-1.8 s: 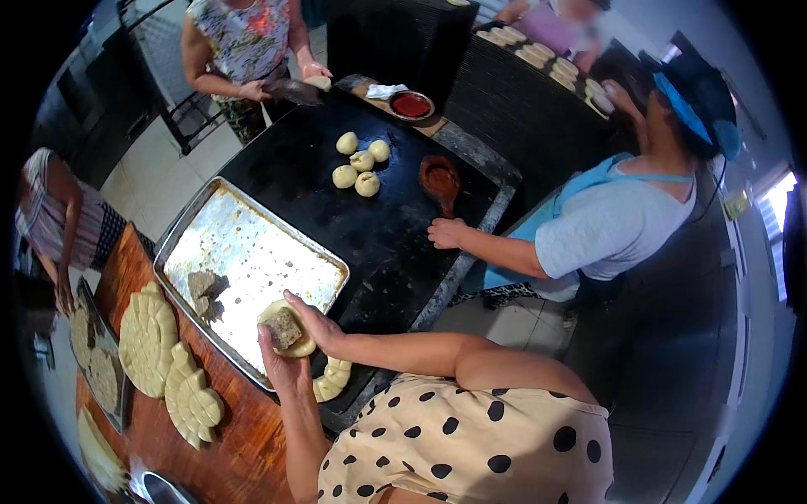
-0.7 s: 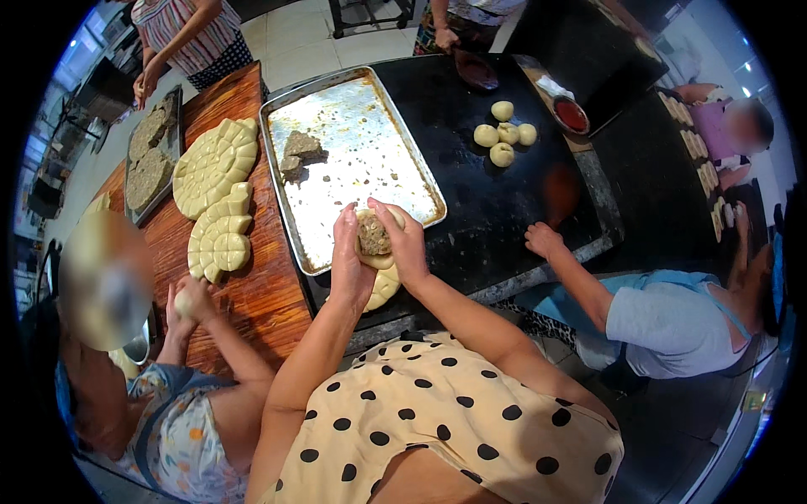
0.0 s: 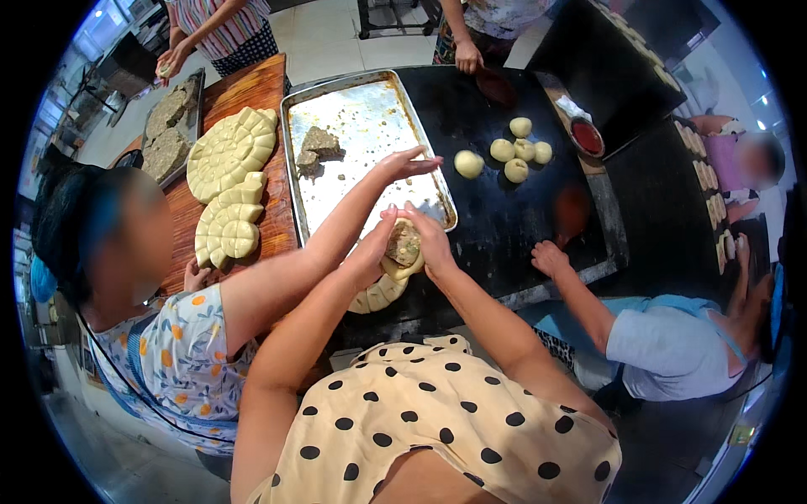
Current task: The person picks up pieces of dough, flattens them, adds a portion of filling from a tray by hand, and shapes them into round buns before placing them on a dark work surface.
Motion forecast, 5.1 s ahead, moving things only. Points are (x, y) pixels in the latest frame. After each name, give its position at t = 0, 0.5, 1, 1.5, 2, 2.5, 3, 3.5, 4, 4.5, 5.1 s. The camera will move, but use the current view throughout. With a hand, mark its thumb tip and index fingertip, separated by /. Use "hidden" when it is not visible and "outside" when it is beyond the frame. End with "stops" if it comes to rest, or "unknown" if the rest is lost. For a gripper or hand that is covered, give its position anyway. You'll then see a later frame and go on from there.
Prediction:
pale dough wrapper for a stuffed bun: (402, 246) (397, 249) (400, 245) (374, 229) (393, 228) (394, 240) (399, 275) (408, 287) (413, 307) (389, 299) (369, 298)
brown chunk of filling: (402, 243) hidden hidden hidden (384, 225) (398, 230) (399, 249) (407, 262) (413, 280) (401, 275) (386, 269)
left hand: (388, 206)/(414, 219) (373, 224)/(390, 221) (375, 208)/(399, 218) (348, 215)/(366, 211) (366, 207)/(385, 199) (388, 212)/(379, 196) (410, 248)/(404, 219) (403, 256)/(404, 228) (401, 255)/(414, 235) (388, 254)/(390, 222) (356, 230)/(388, 221)
right hand: (414, 203)/(392, 209) (391, 228)/(385, 213) (397, 223)/(389, 217) (366, 219)/(363, 196) (405, 202)/(390, 197) (374, 252)/(405, 194) (383, 263)/(407, 210) (389, 289)/(409, 224) (384, 285)/(407, 241) (386, 261)/(384, 221) (357, 278)/(364, 262)

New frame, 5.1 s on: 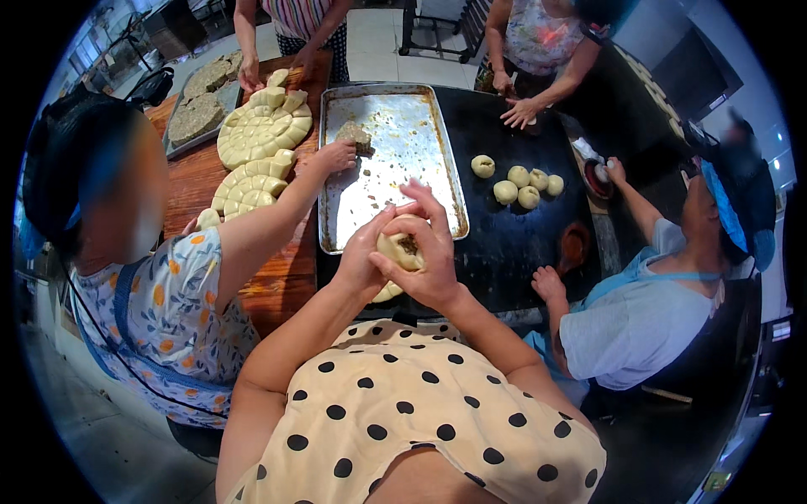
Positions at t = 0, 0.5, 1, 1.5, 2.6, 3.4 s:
pale dough wrapper for a stuffed bun: (401, 251) (399, 244) (402, 243) (431, 261) (559, 221) (545, 217)
pale piece of dough: hidden hidden hidden hidden (409, 258) (436, 272)
left hand: (385, 209)/(414, 207) (385, 197)/(415, 201) (386, 203)/(426, 201) (433, 199)/(465, 227) (395, 283)/(389, 272) (423, 278)/(432, 263)
right hand: (382, 246)/(392, 231) (385, 246)/(395, 219) (404, 233)/(408, 209) (411, 263)/(410, 249) (575, 212)/(573, 216) (430, 287)/(439, 272)

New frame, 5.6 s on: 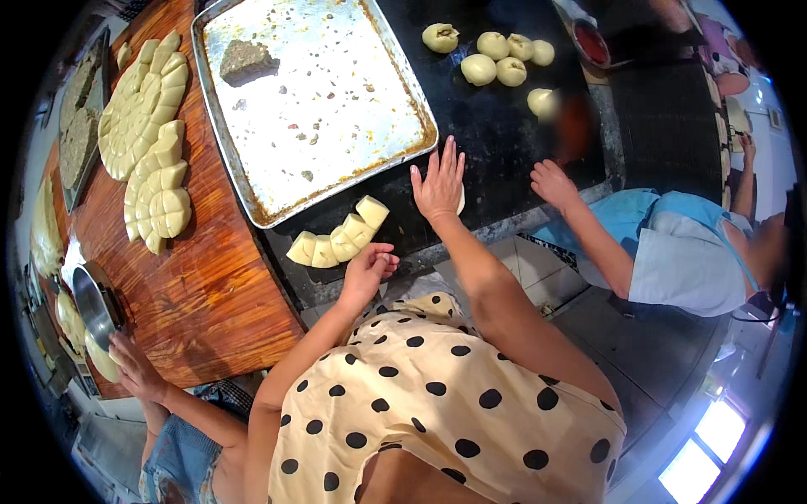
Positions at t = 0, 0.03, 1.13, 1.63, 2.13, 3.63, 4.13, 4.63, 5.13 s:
pale piece of dough: (450, 198) (451, 198) (443, 198) (434, 198) (441, 198) (320, 257) (287, 241) (276, 201) (335, 218)
brown chunk of filling: hidden hidden hidden hidden hidden (263, 60) (259, 76) (284, 187) (329, 191)
left hand: (385, 256)/(392, 250) (385, 258)/(392, 252) (436, 243)/(429, 196) (421, 261)/(419, 226) (398, 274)/(396, 257) (301, 255)/(318, 241) (277, 241)/(284, 225) (252, 184)/(278, 164) (303, 196)/(308, 169)
right hand: (416, 169)/(440, 146) (417, 168)/(441, 146) (460, 162)/(483, 158) (435, 161)/(466, 143) (454, 152)/(476, 138) (267, 49)/(280, 41) (256, 90)/(264, 54) (303, 209)/(265, 161) (361, 151)/(328, 146)

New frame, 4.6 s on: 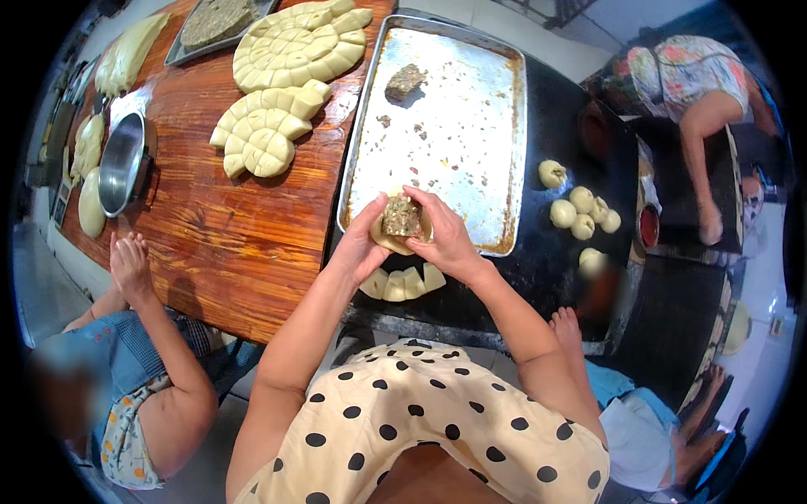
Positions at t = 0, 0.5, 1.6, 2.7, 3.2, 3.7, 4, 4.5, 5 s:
pale piece of dough: (400, 224) (450, 261) (461, 275) (468, 261) (448, 252) (459, 265) (445, 268) (468, 256) (483, 265)
brown chunk of filling: (401, 215) (450, 247) (462, 271) (467, 260) (460, 262) (452, 264) (442, 267) (472, 252) (489, 261)
left hand: (379, 194)/(402, 193) (445, 241)/(446, 221) (472, 252)/(475, 238) (487, 218)/(504, 234) (442, 227)/(450, 228) (450, 231)/(466, 231) (442, 236)/(451, 231) (460, 230)/(474, 225) (484, 209)/(487, 215)
right hand: (404, 241)/(407, 188) (490, 236)/(464, 214) (505, 253)/(477, 233) (505, 239)/(482, 228) (465, 237)/(456, 219) (482, 239)/(472, 223) (470, 255)/(463, 223) (508, 241)/(488, 222) (553, 259)/(507, 232)

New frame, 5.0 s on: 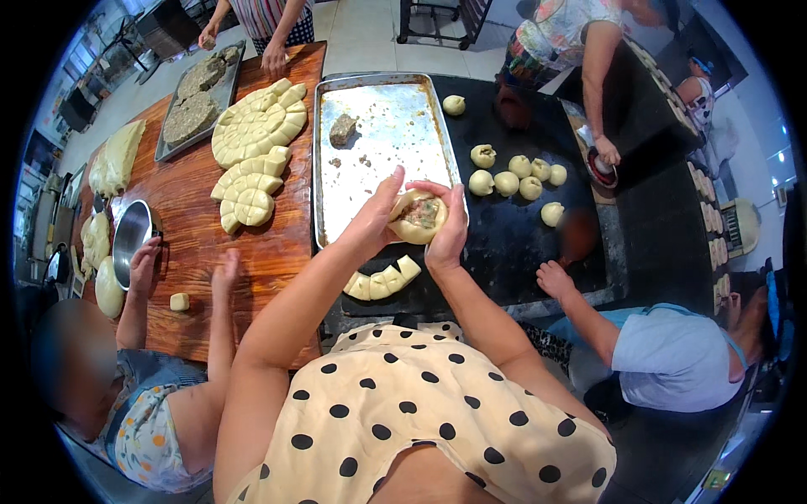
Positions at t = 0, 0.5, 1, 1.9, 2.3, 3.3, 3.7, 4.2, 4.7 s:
pale piece of dough: (417, 217) (400, 209) (412, 222) (409, 236) (425, 238) (408, 237) (414, 238) (423, 249) (441, 240)
brown chunk of filling: (421, 213) (400, 211) (416, 225) (410, 231) (423, 232) hidden hidden hidden hidden
left hand: (396, 173)/(414, 187) (395, 192)/(403, 188) (403, 201)/(416, 194) (412, 232)/(415, 207) (409, 212)/(420, 204) (385, 194)/(420, 191) (395, 192)/(433, 202) (415, 204)/(445, 211) (438, 214)/(454, 221)
right hand: (464, 187)/(422, 184) (388, 230)/(410, 172) (392, 244)/(416, 175) (395, 256)/(405, 193) (405, 234)/(412, 199) (386, 224)/(395, 221) (396, 243)/(410, 210) (422, 232)/(420, 213) (429, 234)/(437, 205)

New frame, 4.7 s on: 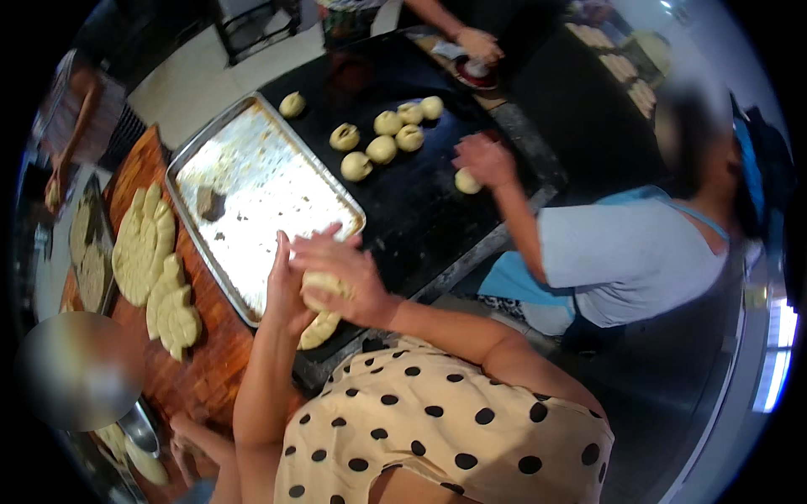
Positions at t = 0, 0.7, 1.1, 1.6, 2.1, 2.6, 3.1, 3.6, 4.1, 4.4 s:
pale piece of dough: (323, 289) (337, 272) (347, 279) (425, 156) (418, 163) stops
pale piece of dough: hidden hidden hidden (335, 295) (335, 300) (406, 260) (406, 258) (405, 257) (410, 249) (402, 256)
left hand: (311, 255)/(335, 243) (308, 232)/(342, 236) (326, 253)/(341, 253) (332, 299)/(314, 285) (343, 321)/(323, 297) (343, 318)/(330, 298) (347, 312)/(342, 299) (353, 317)/(348, 305) (352, 325)/(350, 314) (350, 333)/(347, 322)
right hand: (307, 292)/(296, 259) (322, 278)/(316, 250) (339, 261)/(337, 260) (435, 147)/(439, 140) (350, 300)/(322, 293) (401, 269)/(410, 247) (389, 237)/(397, 214) (383, 235)/(390, 207) (366, 241)/(374, 211) (387, 233)/(390, 205)

